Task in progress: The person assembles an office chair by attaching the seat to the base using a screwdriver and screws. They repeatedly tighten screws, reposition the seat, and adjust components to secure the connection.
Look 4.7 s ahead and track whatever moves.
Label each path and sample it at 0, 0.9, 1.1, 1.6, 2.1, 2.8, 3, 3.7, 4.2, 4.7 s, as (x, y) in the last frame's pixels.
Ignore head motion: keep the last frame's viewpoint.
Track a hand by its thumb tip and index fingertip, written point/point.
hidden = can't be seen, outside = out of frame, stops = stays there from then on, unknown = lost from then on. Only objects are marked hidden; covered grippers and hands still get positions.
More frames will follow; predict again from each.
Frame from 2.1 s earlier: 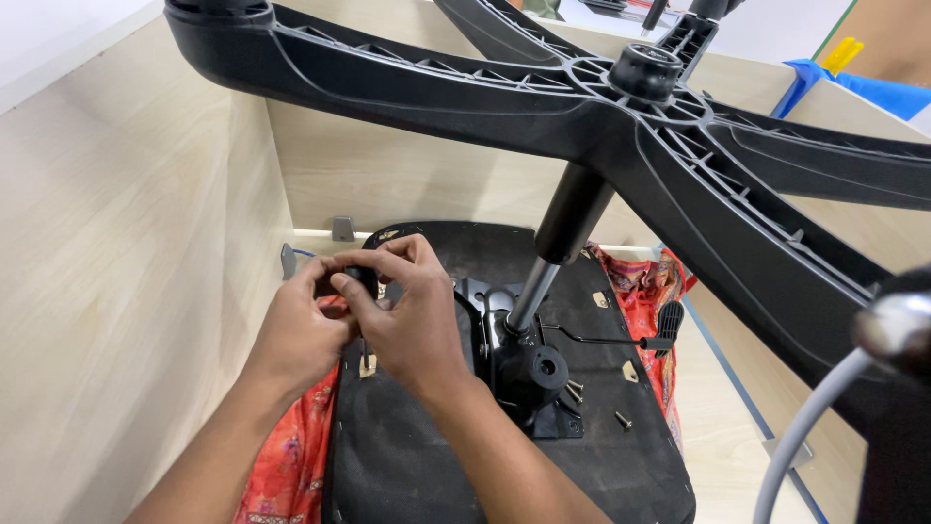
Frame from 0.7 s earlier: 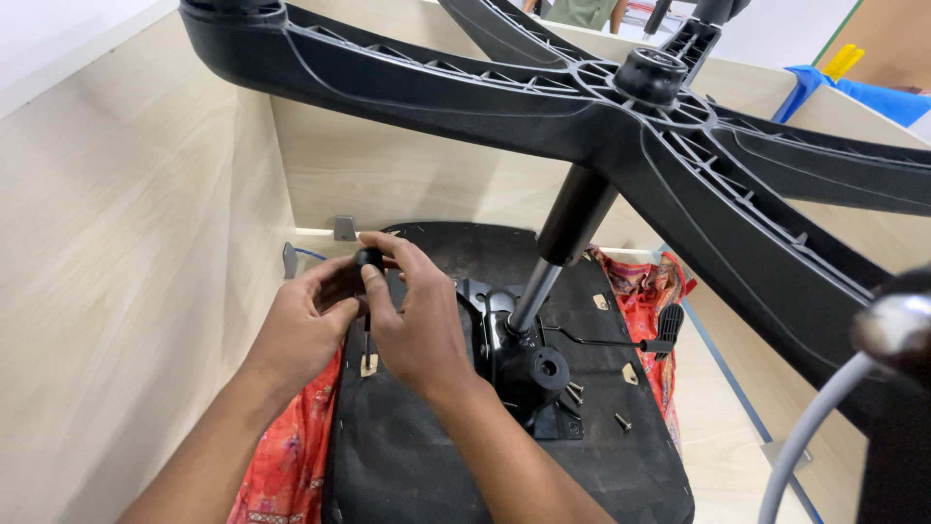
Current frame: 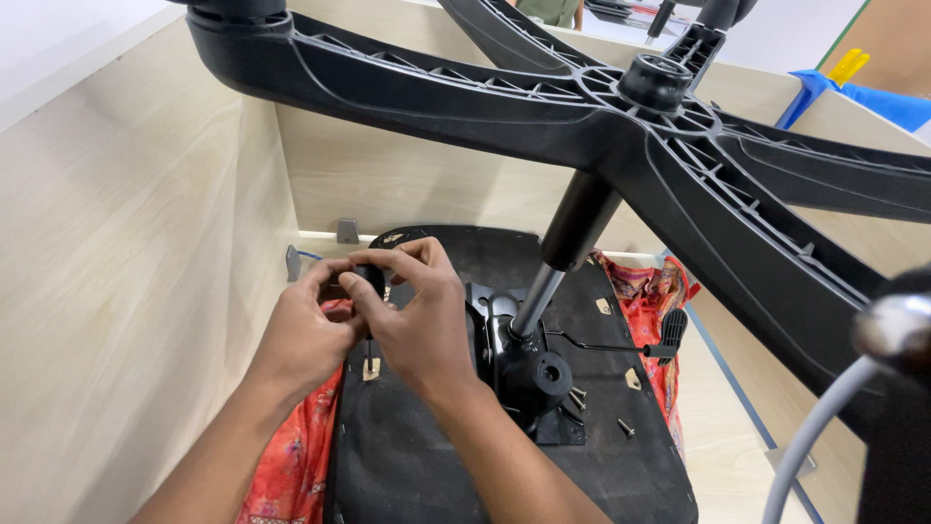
left hand: (369, 306)/(367, 273) (371, 294)/(384, 263) (364, 308)/(356, 281) (374, 296)/(369, 261) (370, 298)/(374, 270) (370, 310)/(356, 272) (368, 301)/(380, 265) (370, 305)/(378, 271) (366, 312)/(368, 281) (367, 313)/(375, 273)

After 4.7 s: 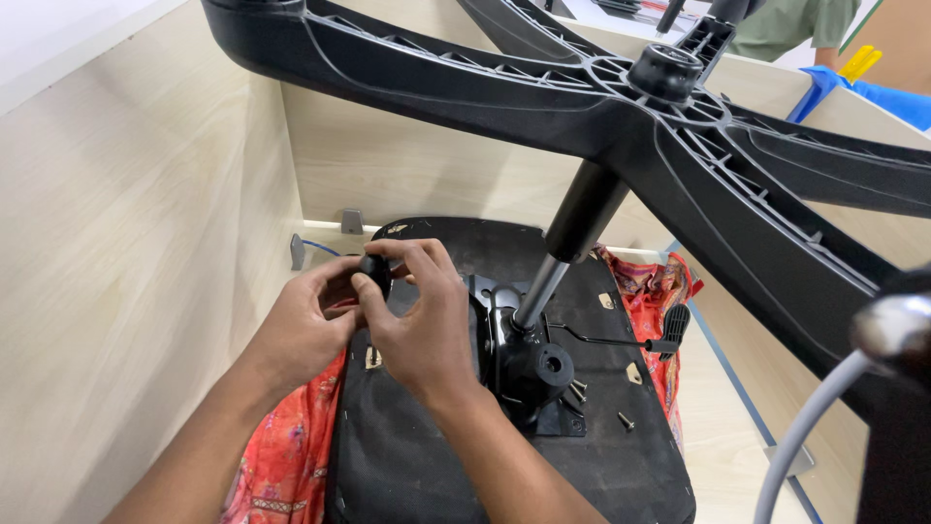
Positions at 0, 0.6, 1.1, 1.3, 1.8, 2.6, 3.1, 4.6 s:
left hand: (372, 301)/(381, 261) (367, 292)/(363, 261) (365, 293)/(372, 260) (365, 297)/(366, 261) (378, 299)/(386, 265) (375, 298)/(374, 267) (378, 299)/(376, 268) (379, 350)/(374, 341)
right hand: (361, 279)/(370, 247) (358, 283)/(369, 247) (360, 274)/(355, 239) (356, 280)/(357, 249) (372, 281)/(358, 244) (352, 284)/(344, 250) (354, 283)/(347, 247) (366, 271)/(367, 234)

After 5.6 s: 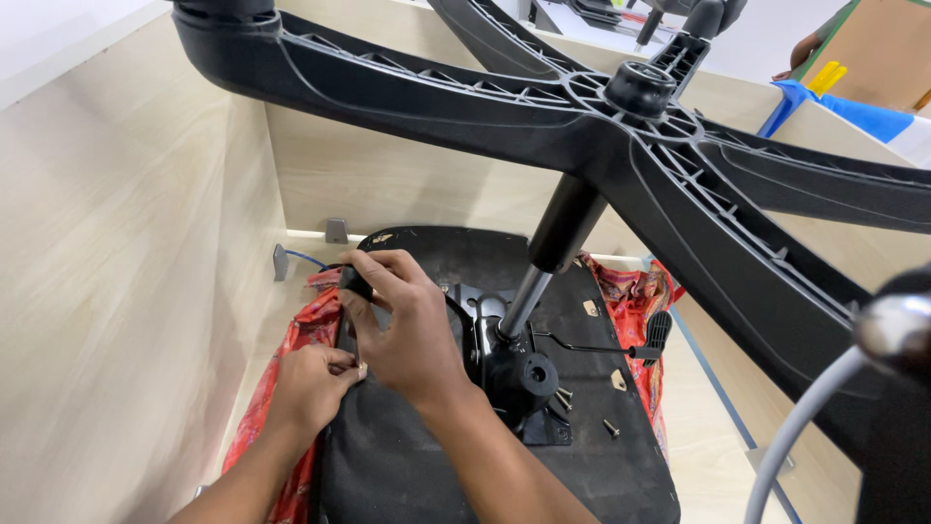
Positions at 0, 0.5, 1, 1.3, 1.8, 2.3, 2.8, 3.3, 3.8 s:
left hand: (362, 371)/(357, 362) (356, 370)/(353, 358) (355, 367)/(357, 354) (333, 306)/(355, 261) (343, 308)/(360, 246) (355, 307)/(360, 270) (362, 314)/(373, 277) (367, 305)/(355, 276) (357, 314)/(345, 287)
right hand: (347, 297)/(346, 251) (353, 287)/(356, 247) (353, 299)/(353, 255) (352, 305)/(351, 259) (357, 301)/(345, 251) (344, 302)/(347, 261) (346, 300)/(350, 268) (348, 295)/(350, 265) (336, 305)/(328, 264)

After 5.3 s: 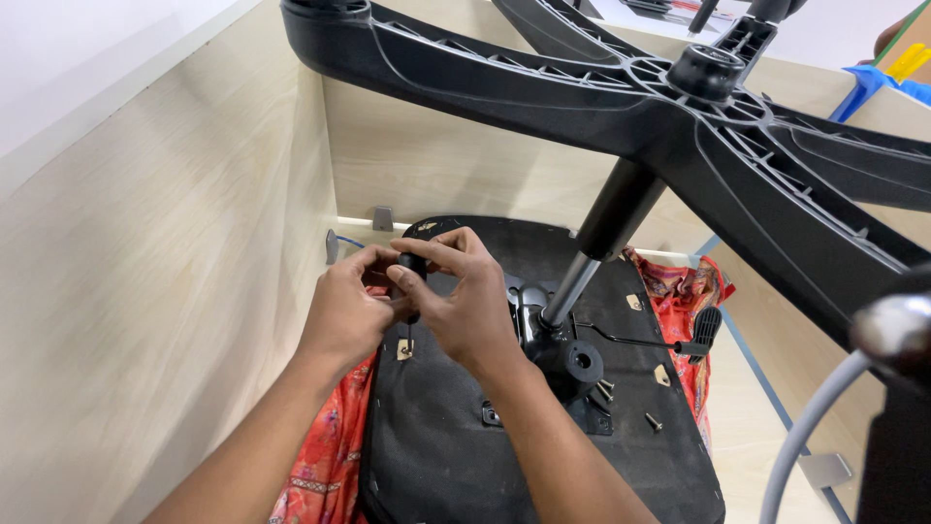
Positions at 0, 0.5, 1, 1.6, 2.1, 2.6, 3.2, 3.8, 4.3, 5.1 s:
left hand: (411, 295)/(403, 266) (417, 303)/(422, 275) (406, 352)/(415, 331) (412, 351)/(407, 338) (405, 348)/(402, 337) (380, 262)/(410, 232) (420, 275)/(415, 247) (421, 269)/(418, 251) (434, 278)/(424, 239) (419, 306)/(419, 278)
right hand: (396, 275)/(398, 237) (398, 291)/(405, 255) (425, 281)/(431, 238) (430, 275)/(437, 234) (401, 281)/(395, 239) (411, 275)/(411, 230) (413, 286)/(419, 222) (416, 278)/(422, 230) (422, 294)/(423, 241) (414, 326)/(403, 269)

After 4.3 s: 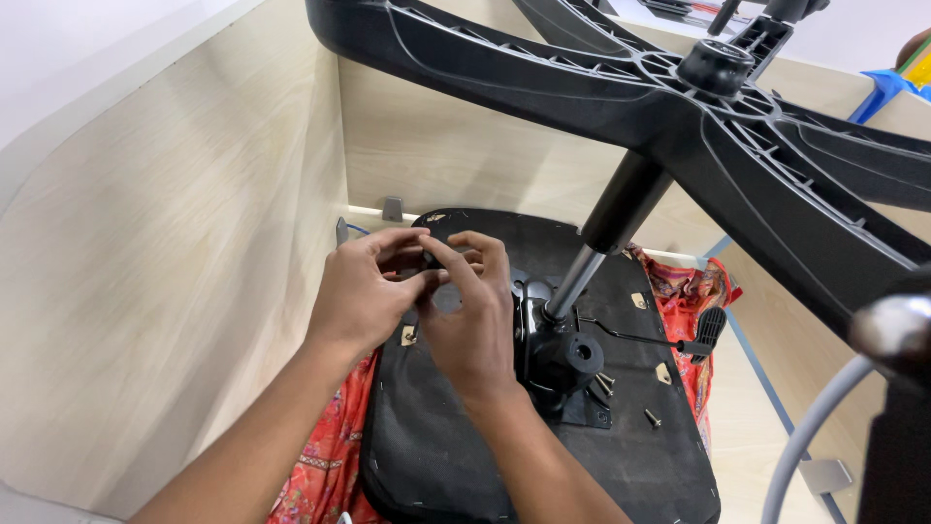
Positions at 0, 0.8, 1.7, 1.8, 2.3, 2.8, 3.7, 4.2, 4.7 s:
black-handled screwdriver: (428, 277) (417, 306) (420, 284) (420, 280) (410, 284) (429, 291) (432, 288) stops
left hand: (435, 276)/(427, 237) (420, 302)/(421, 275) (433, 285)/(414, 268) (435, 275)/(423, 252) (426, 278)/(417, 255) (433, 276)/(441, 247) (398, 337)/(409, 328) (408, 340)/(405, 331) (411, 342)/(405, 331)
right hand: (424, 290)/(426, 238) (415, 322)/(405, 265) (421, 292)/(425, 240) (418, 287)/(422, 234) (412, 296)/(405, 236) (424, 297)/(425, 244) (418, 296)/(429, 244) (426, 281)/(440, 237) (425, 278)/(440, 236)

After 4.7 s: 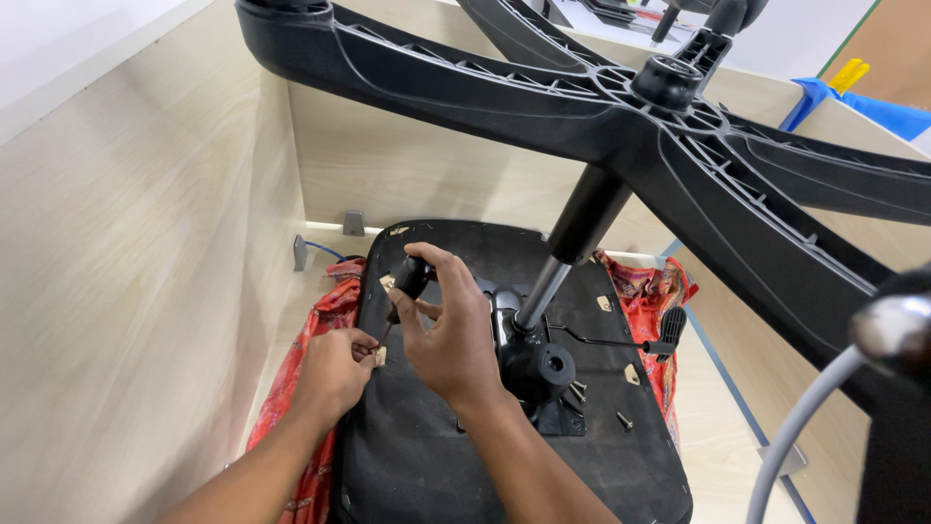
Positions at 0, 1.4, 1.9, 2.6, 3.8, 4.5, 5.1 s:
black-handled screwdriver: (403, 297) (475, 359) (421, 379) (443, 385) stops
black office chair seat with wheeled base: (515, 367) (515, 367) (515, 367) (515, 367) (515, 367) (493, 373) (508, 374)
small metal screw: (374, 351) (431, 319) stops
left hand: (380, 355)/(374, 344) (435, 359)/(437, 344) (434, 367)/(447, 369) (401, 380)/(399, 353) (365, 456)/(359, 425) (361, 459)/(337, 437) (371, 476)/(343, 470)
right hand: (390, 291)/(404, 247) (466, 319)/(488, 287) (452, 333)/(482, 311) (483, 419)/(483, 413) (506, 472)/(512, 470) (569, 487)/(639, 507) (593, 477)/(660, 480)

